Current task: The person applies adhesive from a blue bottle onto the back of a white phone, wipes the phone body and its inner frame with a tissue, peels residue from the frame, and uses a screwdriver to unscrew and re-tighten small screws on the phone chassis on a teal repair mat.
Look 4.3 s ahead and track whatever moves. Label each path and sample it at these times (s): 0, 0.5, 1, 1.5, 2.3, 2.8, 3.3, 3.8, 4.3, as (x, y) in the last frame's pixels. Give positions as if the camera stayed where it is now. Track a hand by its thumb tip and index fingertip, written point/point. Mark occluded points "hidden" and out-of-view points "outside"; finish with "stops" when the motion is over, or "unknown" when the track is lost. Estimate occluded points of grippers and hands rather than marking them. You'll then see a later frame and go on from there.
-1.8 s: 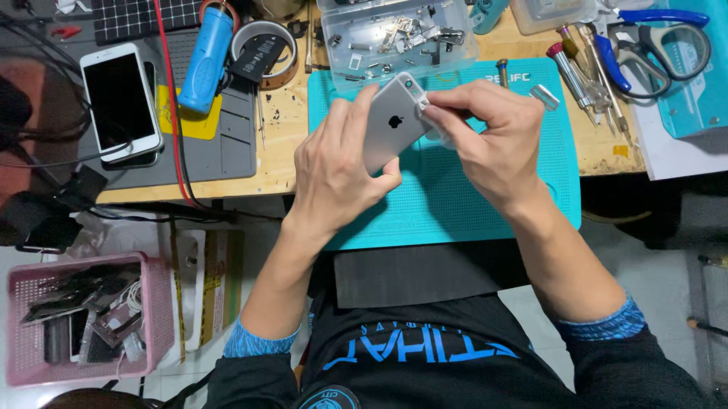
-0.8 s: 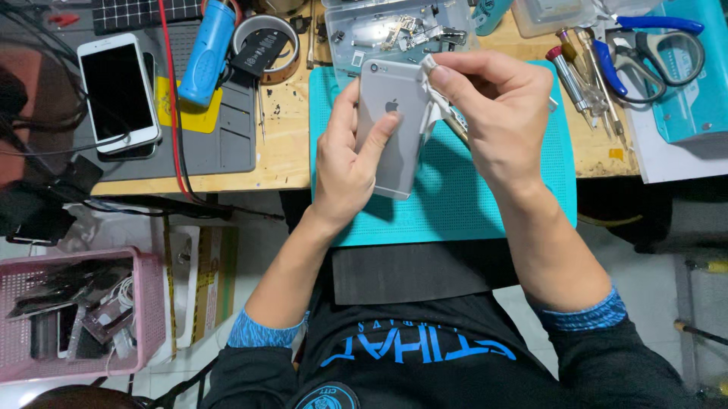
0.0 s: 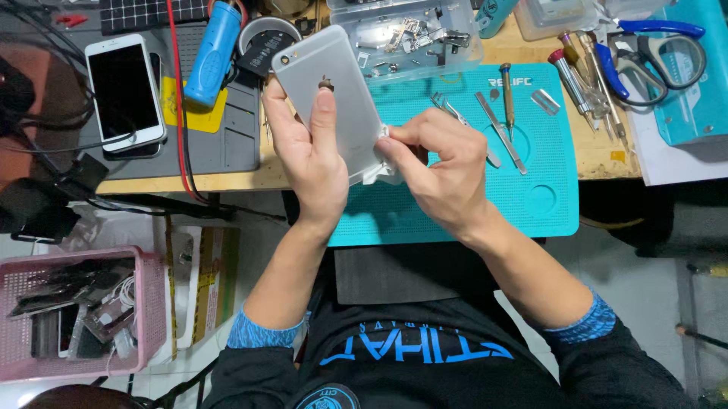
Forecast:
silver phone back housing: (332, 107) (330, 112) (389, 147) (380, 134) (359, 117) (361, 128) (360, 132) (341, 130) (349, 125)
white tissue: (382, 159) (377, 131) (388, 98) (389, 101) (372, 116) (362, 112) (364, 130) (386, 164) (392, 150)
left hand: (327, 95)/(313, 74) (328, 105)/(328, 81) (400, 140)/(412, 122) (393, 136)/(393, 101) (349, 118)/(320, 65) (349, 118)/(331, 87) (360, 122)/(328, 89) (343, 129)/(293, 82) (335, 118)/(314, 82)
right hand: (383, 141)/(387, 136) (377, 137)/(381, 132) (400, 98)/(399, 78) (390, 99)/(387, 81) (377, 124)/(380, 117) (367, 122)/(373, 111) (367, 138)/(373, 126) (389, 174)/(386, 159) (396, 180)/(397, 166)

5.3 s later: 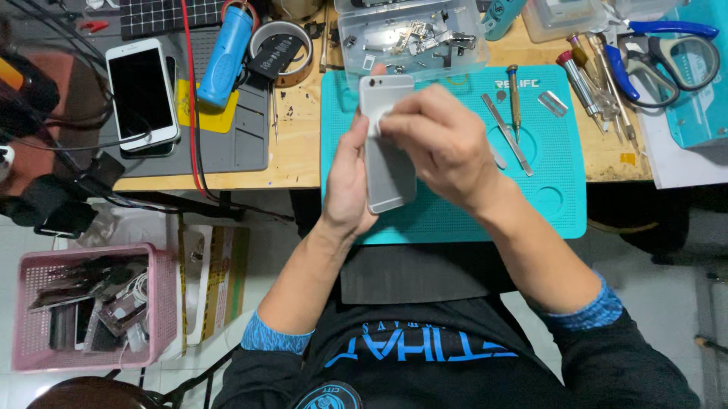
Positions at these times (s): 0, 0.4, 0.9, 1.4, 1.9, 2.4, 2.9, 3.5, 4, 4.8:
silver phone back housing: (388, 143) (386, 138) (398, 140) (380, 131) (395, 134) (409, 145) (400, 148) (386, 128) (405, 145) (407, 143)
white tissue: (382, 122) (372, 124) (389, 82) (395, 109) (400, 117) (414, 98) (408, 104) (385, 131) (412, 97) (413, 106)
left hand: (357, 116)/(380, 70) (318, 102)/(374, 67) (342, 108)/(385, 70) (344, 103)/(367, 61) (364, 106)/(385, 66) (386, 118)/(401, 78) (382, 123)/(396, 82) (361, 119)/(376, 74) (388, 122)/(400, 77) (399, 125)/(406, 85)
right hand: (392, 130)/(387, 122) (392, 143)/(377, 133) (408, 92)/(399, 82) (397, 130)/(390, 118) (409, 143)/(394, 129) (422, 110)/(415, 97) (416, 109)/(413, 99) (394, 143)/(390, 133) (419, 110)/(418, 97) (425, 123)/(422, 107)

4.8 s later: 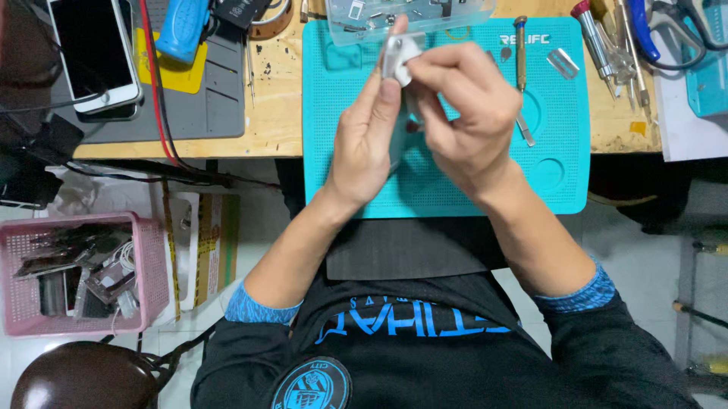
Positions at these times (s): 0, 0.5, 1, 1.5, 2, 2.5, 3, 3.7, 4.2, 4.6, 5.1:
silver phone back housing: (397, 105) (401, 105) (398, 110) (405, 122) (398, 125) (396, 113) (407, 99) (394, 105) (380, 73) (365, 98) (367, 101)
white tissue: (404, 61) (412, 57) (407, 61) (420, 59) (412, 65) (422, 71) (424, 72) (420, 62) (406, 49) (403, 85) (409, 89)
left hand: (387, 84)/(396, 35) (406, 85)/(410, 30) (423, 108)/(432, 78) (431, 143)/(437, 82) (426, 148)/(428, 93) (418, 145)/(415, 77) (396, 124)/(408, 81) (424, 130)/(424, 92) (402, 88)/(366, 12) (355, 92)/(343, 41) (357, 100)/(352, 50)
right hand: (417, 82)/(414, 62) (417, 68)/(427, 51) (418, 71)/(423, 54) (431, 64)/(436, 52) (418, 71)/(422, 62) (425, 67)/(422, 54) (427, 57)/(422, 40) (436, 69)/(435, 57) (423, 43)/(417, 31) (415, 89)/(409, 79) (418, 92)/(415, 84)

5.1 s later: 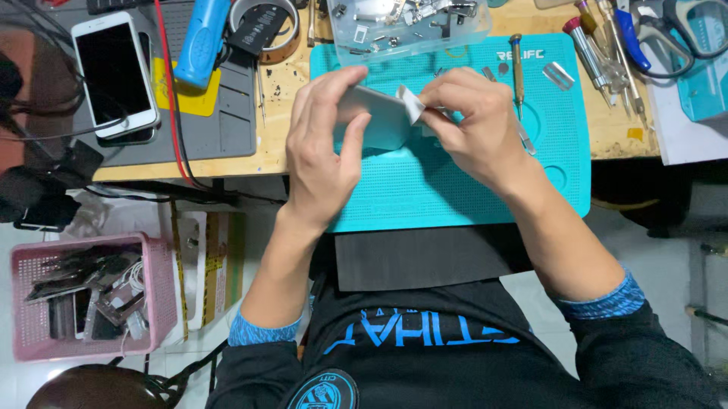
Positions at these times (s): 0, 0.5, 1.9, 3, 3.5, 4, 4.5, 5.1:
silver phone back housing: (373, 118) (384, 103) (378, 92) (375, 105) (362, 105) (412, 121) (400, 136) (392, 113)
white tissue: (412, 106) (442, 69) (406, 77) (371, 87) (425, 96) (464, 74) (415, 98) (437, 80)
left hand: (363, 117)/(358, 72) (363, 120)/(347, 92) (401, 98)/(360, 50) (363, 83)/(359, 71) (365, 131)/(294, 55) (404, 148)/(402, 80) (409, 148)/(396, 89) (377, 136)/(370, 53)
right hand: (421, 108)/(417, 101) (451, 61)/(446, 54) (411, 82)/(416, 75) (388, 103)/(389, 95) (427, 80)/(419, 71) (473, 71)/(471, 69) (414, 114)/(416, 107) (402, 137)/(397, 131)

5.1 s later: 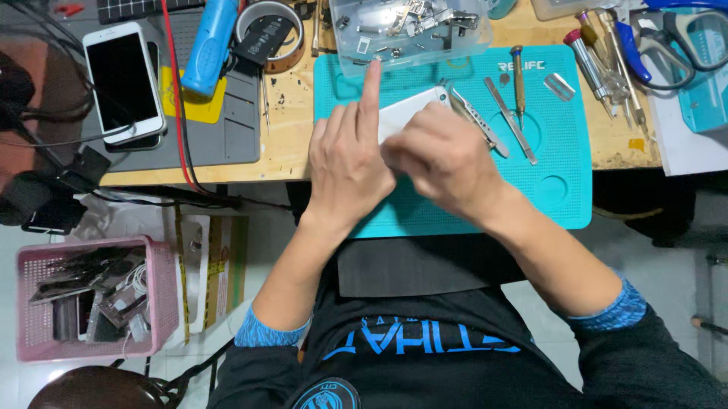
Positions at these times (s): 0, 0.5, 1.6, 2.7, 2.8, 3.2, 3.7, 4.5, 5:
silver phone back housing: (394, 120) (384, 118) (383, 108) (364, 97) (333, 86) (369, 104) (369, 103) (360, 93) (382, 101)
white tissue: (438, 89) (460, 72) (401, 106) (394, 88) (378, 135) (399, 75) (416, 80) (387, 132) (364, 128)
left hand: (379, 143)/(371, 61) (394, 151)/(351, 68) (360, 115)/(367, 104) (342, 111)/(347, 101) (319, 107)/(324, 96) (346, 119)/(354, 110) (344, 117)/(354, 109) (325, 108)/(371, 95) (348, 111)/(394, 100)
right hand: (403, 144)/(398, 138) (483, 78)/(484, 70) (399, 123)/(402, 115) (402, 97)/(397, 83) (390, 142)/(381, 129) (403, 78)/(402, 68) (428, 67)/(425, 64) (396, 139)/(388, 129) (375, 142)/(368, 130)

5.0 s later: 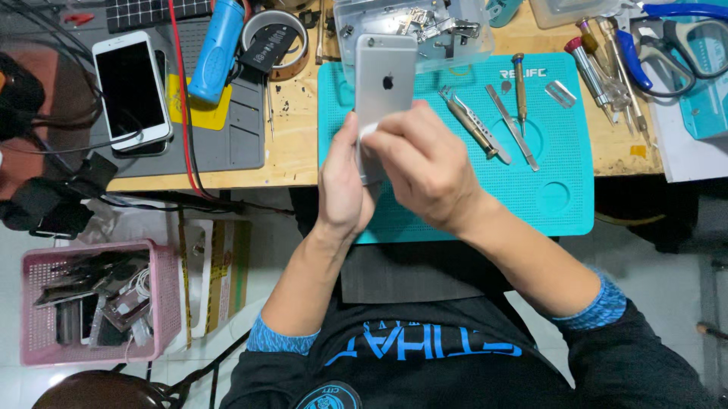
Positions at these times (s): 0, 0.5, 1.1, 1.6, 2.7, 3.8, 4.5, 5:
silver phone back housing: (384, 107) (403, 109) (391, 115) (412, 148) (394, 126) (376, 151) (381, 147) (401, 130)
white tissue: (367, 134) (421, 116) (442, 127) (455, 96) (560, 96) stops
short brass-handled screwdriver: (471, 130) (471, 130) (471, 130) (471, 130) (471, 130) (466, 114) (455, 127) hidden
left hand: (351, 117)/(397, 106) (409, 138)/(386, 82) (408, 155)/(369, 76) (402, 176)/(407, 106) (409, 162)/(370, 85) (354, 138)/(339, 93) (360, 150)/(339, 97) (374, 136)/(347, 77)
right hand: (378, 147)/(371, 136) (425, 107)/(423, 98) (451, 117)/(446, 110) (467, 89)/(465, 83) (508, 120)/(518, 112) (467, 130)/(482, 123) (466, 146)/(477, 141) (437, 131)/(434, 124)

